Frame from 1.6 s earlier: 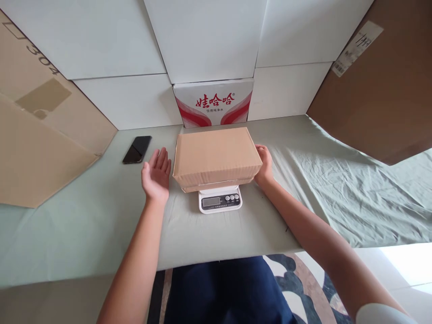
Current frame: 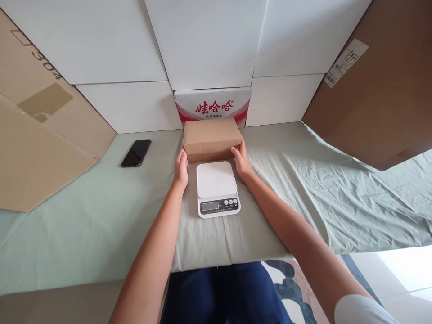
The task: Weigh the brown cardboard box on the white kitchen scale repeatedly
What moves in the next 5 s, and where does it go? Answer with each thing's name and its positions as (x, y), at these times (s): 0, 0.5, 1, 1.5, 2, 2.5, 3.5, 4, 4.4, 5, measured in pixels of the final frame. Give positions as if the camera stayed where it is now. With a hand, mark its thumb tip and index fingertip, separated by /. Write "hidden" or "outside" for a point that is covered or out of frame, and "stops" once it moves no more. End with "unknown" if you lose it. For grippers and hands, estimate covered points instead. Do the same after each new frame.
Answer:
small brown cardboard box: (213, 140) (212, 140) (212, 139) (217, 160) (215, 165) stops
left hand: (185, 150)/(188, 143) (180, 151)/(183, 143) (186, 152)/(189, 145) (176, 207)/(181, 179) (175, 207)/(180, 180) (174, 204)/(179, 180) (141, 202)/(152, 179) stops
right hand: (232, 147)/(234, 133) (240, 146)/(242, 136) (231, 150)/(234, 136) (245, 188)/(252, 161) (244, 192)/(251, 164) (243, 190)/(250, 164) (270, 171)/(266, 162) (268, 171)/(264, 163) stops

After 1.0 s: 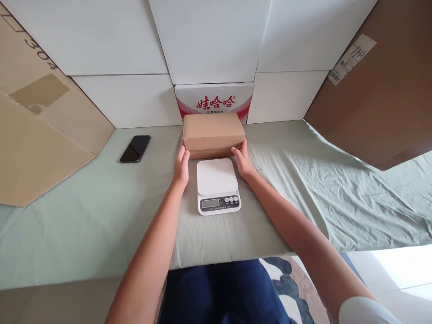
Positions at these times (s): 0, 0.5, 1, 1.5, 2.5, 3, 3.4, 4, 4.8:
small brown cardboard box: (213, 136) (218, 157) (217, 161) stops
left hand: (186, 149)/(189, 141) (177, 204)/(182, 175) (175, 203)/(180, 177) (175, 201)/(179, 176) (141, 199)/(152, 175) (141, 198)/(152, 174) (141, 198)/(153, 174) stops
right hand: (232, 147)/(236, 133) (247, 186)/(254, 158) (245, 190)/(253, 161) (245, 188)/(252, 161) (272, 169)/(268, 159) (271, 169)/(266, 160) (270, 169)/(264, 161) (271, 169)/(263, 162) (270, 169)/(261, 163)

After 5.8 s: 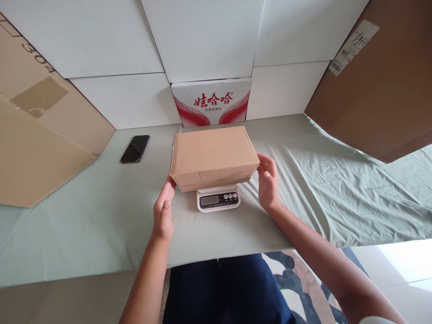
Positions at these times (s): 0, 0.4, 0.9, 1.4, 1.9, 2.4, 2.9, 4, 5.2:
small brown cardboard box: (214, 158) (214, 158) (213, 138) (210, 135) (211, 135) (211, 135) (211, 135) (209, 135) (218, 158)
left hand: (166, 199)/(171, 176) (168, 200)/(174, 177) (174, 177)/(178, 157) (185, 150)/(187, 143) (149, 149)/(157, 143) (155, 148)/(163, 142) (160, 148)/(166, 141) (181, 151)/(179, 142) (184, 203)/(175, 179)
right hand: (263, 171)/(256, 157) (254, 177)/(252, 155) (247, 159)/(249, 139) (232, 141)/(235, 134) (259, 136)/(259, 132) (258, 136)/(256, 134) (257, 136)/(254, 135) (232, 143)/(231, 133) (244, 185)/(250, 162)

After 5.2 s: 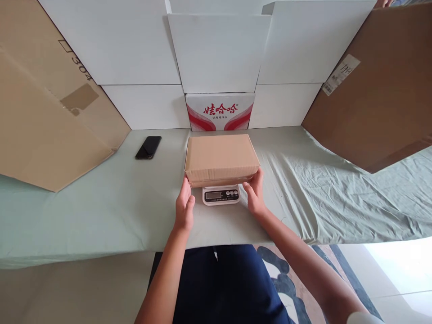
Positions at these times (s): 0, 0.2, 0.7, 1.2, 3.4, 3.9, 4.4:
small brown cardboard box: (221, 160) (222, 160) (222, 159) (215, 139) stops
right hand: (244, 182)/(250, 164) (244, 181)/(251, 163) (244, 181)/(250, 163) (263, 173)/(268, 160) (234, 149)/(237, 142) stops

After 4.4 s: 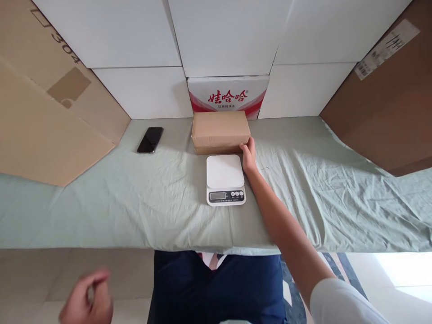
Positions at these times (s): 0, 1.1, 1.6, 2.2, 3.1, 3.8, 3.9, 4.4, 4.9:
small brown cardboard box: (221, 132) (226, 154) (228, 156) (227, 157) (227, 158) (223, 149) (224, 137) stops
right hand: (241, 145)/(243, 136) (250, 180)/(253, 161) (251, 176)/(254, 161) (249, 177)/(254, 161) (277, 255)/(264, 239) (249, 162)/(250, 148) (248, 153)/(250, 139) (242, 145)/(246, 132) (241, 145)/(246, 131)

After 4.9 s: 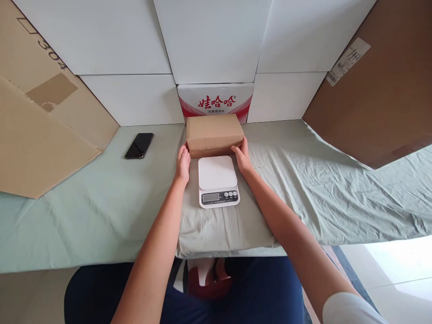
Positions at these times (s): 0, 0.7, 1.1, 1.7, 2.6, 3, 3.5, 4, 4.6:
small brown cardboard box: (215, 136) (214, 136) (214, 136) (219, 153) (218, 155) (218, 156) (213, 131) (214, 136) (214, 136)
left hand: (185, 147)/(190, 140) (181, 146)/(189, 139) (184, 146)/(190, 139) (182, 191)/(183, 168) (178, 195)/(181, 172) (179, 194)/(184, 171) (184, 147)/(189, 141) (178, 147)/(178, 139) (182, 148)/(188, 141)
right hand: (232, 146)/(236, 133) (232, 148)/(234, 136) (231, 146)/(234, 133) (244, 178)/(246, 158) (244, 177)/(247, 160) (248, 174)/(247, 159) (236, 139)/(236, 132) (244, 139)/(245, 135) (238, 142)/(234, 134)

